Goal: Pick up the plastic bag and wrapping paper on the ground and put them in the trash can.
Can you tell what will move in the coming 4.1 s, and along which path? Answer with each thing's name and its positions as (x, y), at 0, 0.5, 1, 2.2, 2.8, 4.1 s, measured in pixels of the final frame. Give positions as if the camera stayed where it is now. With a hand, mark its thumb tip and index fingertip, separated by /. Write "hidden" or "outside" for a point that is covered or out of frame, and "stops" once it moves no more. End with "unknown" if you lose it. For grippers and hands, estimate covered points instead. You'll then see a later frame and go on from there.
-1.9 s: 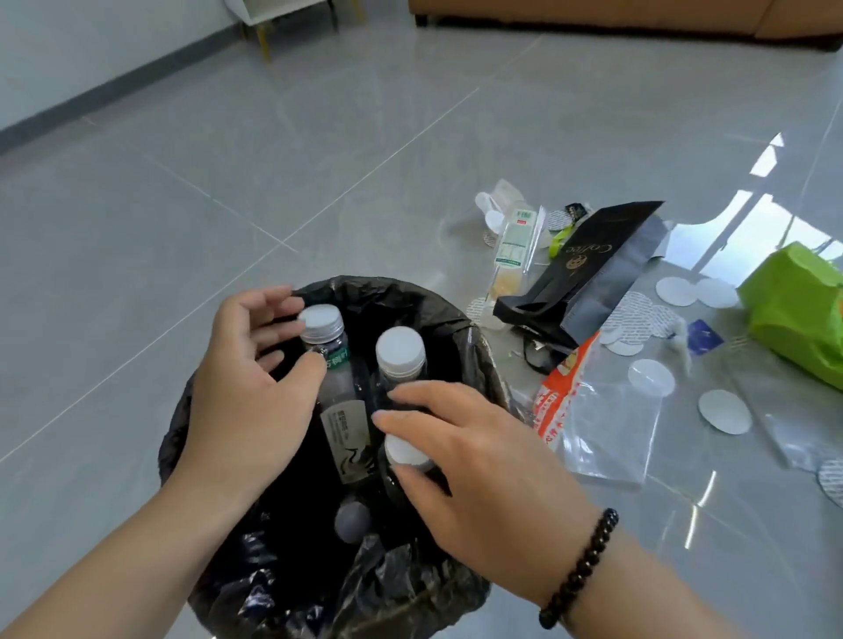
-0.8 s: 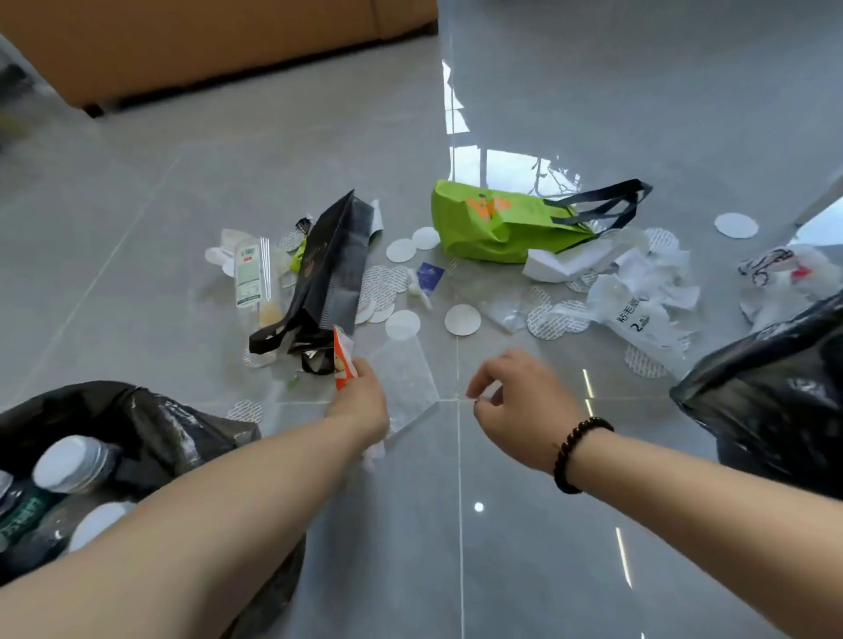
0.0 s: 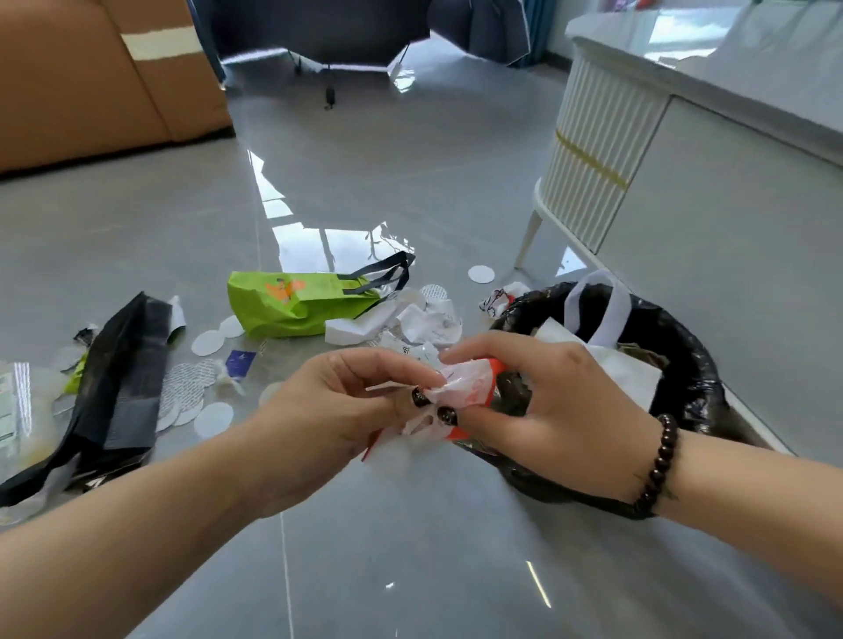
red and white plastic wrapper: (450, 391) (466, 366) (454, 377) (529, 382) (523, 378) (523, 378)
clear zip bag: (206, 472) (206, 472) (206, 472) (206, 472) (206, 472) (287, 443)
left hand: (444, 409)/(444, 391) (454, 400)/(459, 378) (454, 390)/(459, 373) (539, 382)/(508, 370) (235, 495)/(171, 490) (280, 481)/(234, 466)
right hand: (450, 406)/(442, 365) (461, 364)/(463, 352) (475, 379)/(459, 371) (558, 406)/(534, 416) (420, 449)/(395, 465) (422, 536)/(399, 545)

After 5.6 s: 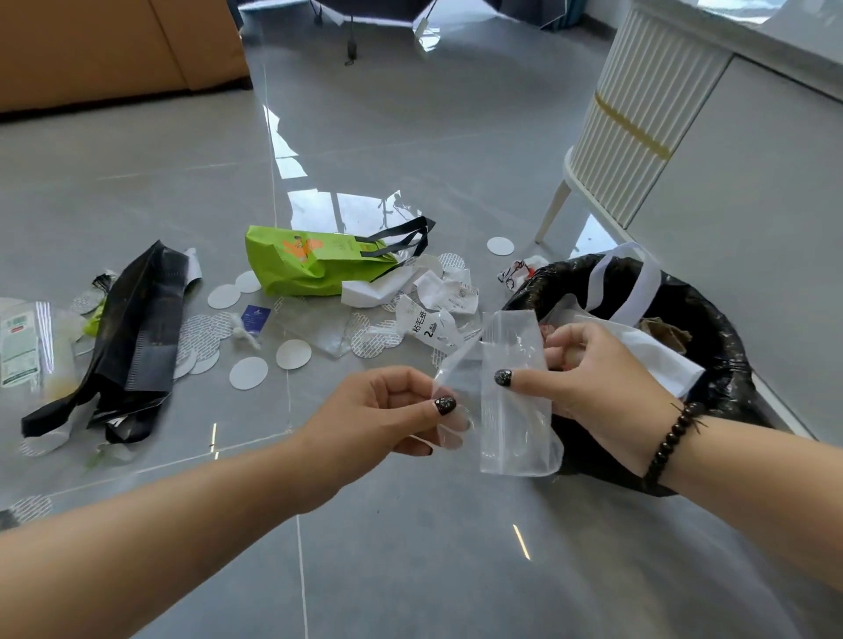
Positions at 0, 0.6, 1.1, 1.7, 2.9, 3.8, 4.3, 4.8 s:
clear zip bag: (507, 393) (479, 414) (442, 424) (446, 371) (464, 378) (570, 330) (571, 349) (624, 341)
left hand: (447, 404)/(450, 407) (444, 406)/(425, 410) (405, 376)/(410, 389) (462, 345)/(462, 355) (435, 363)/(433, 347) (548, 337)/(499, 278) (490, 341)/(471, 312) (294, 331)/(302, 325)
right hand: (491, 382)/(528, 342) (484, 392)/(508, 377) (475, 425)/(469, 410) (490, 347)/(484, 336) (508, 405)/(483, 314) (615, 321)/(622, 292) (566, 300)/(540, 284) (346, 362)/(342, 334)

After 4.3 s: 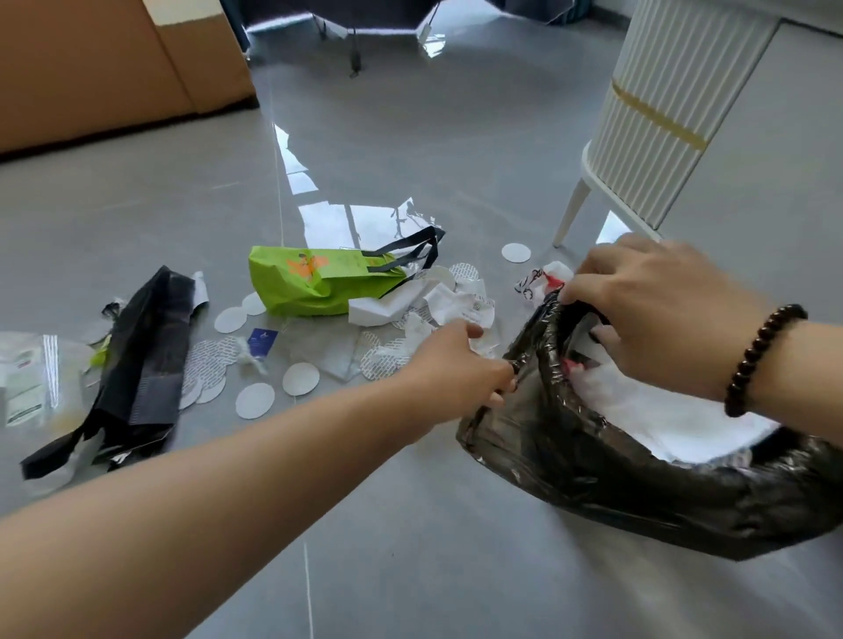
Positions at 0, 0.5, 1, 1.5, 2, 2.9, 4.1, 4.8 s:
clear zip bag: (599, 362) (662, 352) stops
clear wrapper with black print: (434, 341) (434, 341) (443, 351) (397, 324) (488, 322) (521, 403) (471, 396) (459, 382)
left hand: (508, 369)/(485, 334) (294, 360)/(302, 353) (300, 370)/(313, 362) (359, 368)/(355, 352) (477, 392)/(455, 359) (492, 447)/(522, 433) (443, 415)/(442, 446) (443, 402)/(462, 373)
right hand: (594, 321)/(562, 302) (349, 393)/(345, 361) (436, 370)/(438, 354) (417, 326)/(416, 306) (521, 327)/(516, 284) (530, 477)/(537, 403) (513, 406)/(521, 401) (520, 380)/(497, 357)

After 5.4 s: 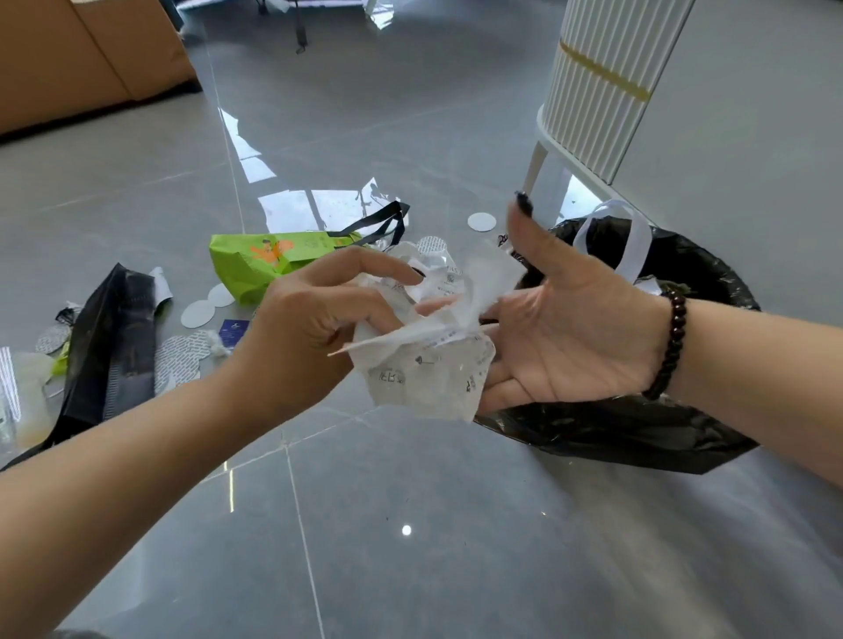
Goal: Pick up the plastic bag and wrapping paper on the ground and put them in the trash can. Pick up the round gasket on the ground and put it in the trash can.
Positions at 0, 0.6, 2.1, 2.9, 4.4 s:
clear wrapper with black print: (428, 329) (464, 307) (591, 371) hidden hidden
round printed gasket: hidden hidden hidden outside (2, 575)
left hand: (413, 326)/(408, 333) (449, 322)/(438, 291) (542, 356)/(520, 336) (156, 541)/(112, 529) (34, 553)/outside
right hand: (492, 226)/(403, 328) (465, 325)/(465, 291) (561, 352)/(593, 369) (228, 379)/(232, 448) (223, 416)/(227, 383)

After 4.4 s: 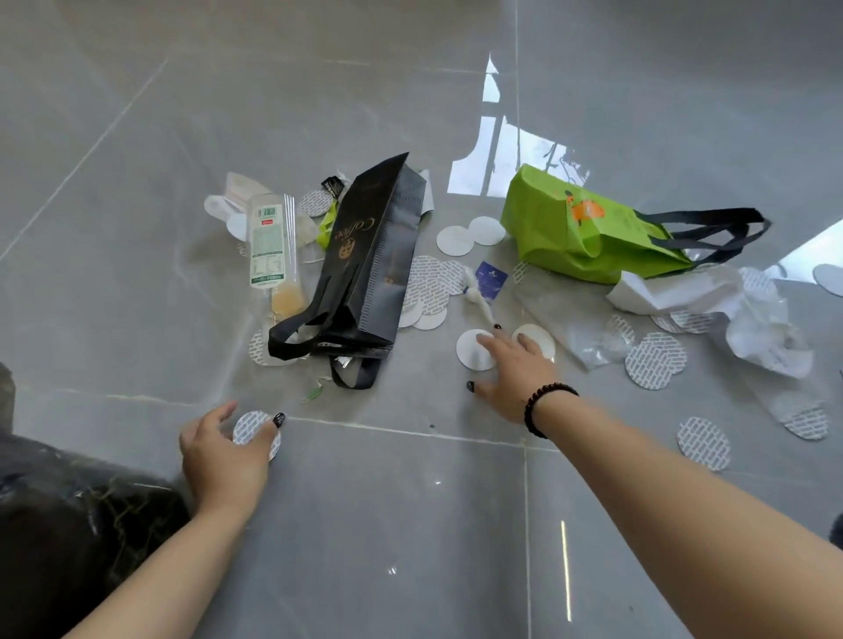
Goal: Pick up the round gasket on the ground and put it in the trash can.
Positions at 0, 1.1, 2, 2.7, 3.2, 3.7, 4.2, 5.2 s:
round printed gasket: (257, 435) (409, 433) (382, 446) (438, 469) (439, 484) (438, 480) (459, 451) (613, 406)
round off-white gasket: (535, 343) (520, 427) (385, 450) hidden hidden hidden hidden hidden
round white gasket: (476, 349) (476, 349) (505, 388) (460, 465) hidden hidden hidden hidden
round printed gasket: (703, 443) (703, 443) (703, 443) (703, 443) (703, 440) (652, 367) (651, 363) outside
round printed gasket: (649, 365) (649, 365) (649, 365) (649, 365) (649, 365) (649, 365) (639, 375) outside
left hand: (275, 421)/(241, 404) (411, 418)/(423, 395) (403, 407)/(418, 393) (469, 421)/(484, 435) (488, 474)/(492, 458) (475, 475)/(498, 458) (497, 439)/(517, 426) (758, 436)/(773, 421)
right hand: (471, 377)/(479, 339) (494, 420)/(502, 403) (497, 402)/(520, 373) (471, 496)/(456, 477) (693, 442)/(734, 422) (649, 366)/(676, 348) (644, 362)/(661, 356) outside

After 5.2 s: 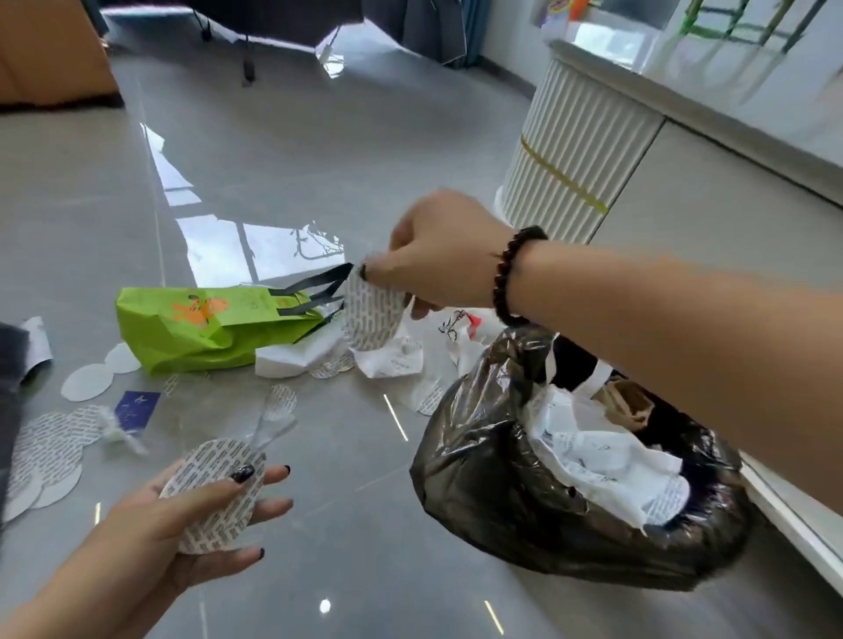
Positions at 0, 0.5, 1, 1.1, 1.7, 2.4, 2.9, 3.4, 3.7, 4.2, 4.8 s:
round printed gasket: (213, 495) (458, 344) (471, 386) (487, 390) (602, 393) (589, 414) (580, 429) stops
round off-white gasket: hidden hidden hidden hidden (497, 416) (577, 390) (643, 454) stops
round white gasket: hidden hidden hidden hidden hidden (576, 411) (563, 392) (511, 412) (293, 442) hidden hidden
round printed gasket: (373, 306) (682, 341) (701, 435) (701, 435) (701, 435) hidden hidden hidden hidden hidden hidden
round printed gasket: (370, 327) (680, 412) hidden hidden hidden hidden hidden hidden hidden hidden hidden
trash can with black liner: (586, 461) (586, 461) (586, 461) (586, 461) (586, 461) (586, 461) (586, 461) (586, 461) (373, 512) outside outside
left hand: (246, 485)/(271, 461) (544, 347)/(557, 322) (562, 389)/(567, 377) (577, 408)/(581, 388) (535, 386)/(554, 369) (595, 338)/(569, 343) (559, 363)/(574, 321) (496, 405)/(478, 378) (261, 432)/(253, 403) outside outside
right hand: (370, 262)/(388, 289) (701, 322)/(762, 372) (701, 357)/(683, 353) (681, 372)/(664, 351) (706, 372)/(702, 388) (658, 375)/(673, 361) (680, 383)/(675, 376) (651, 439)/(652, 373) (502, 528)/(495, 469) (56, 541)/(28, 517) outside

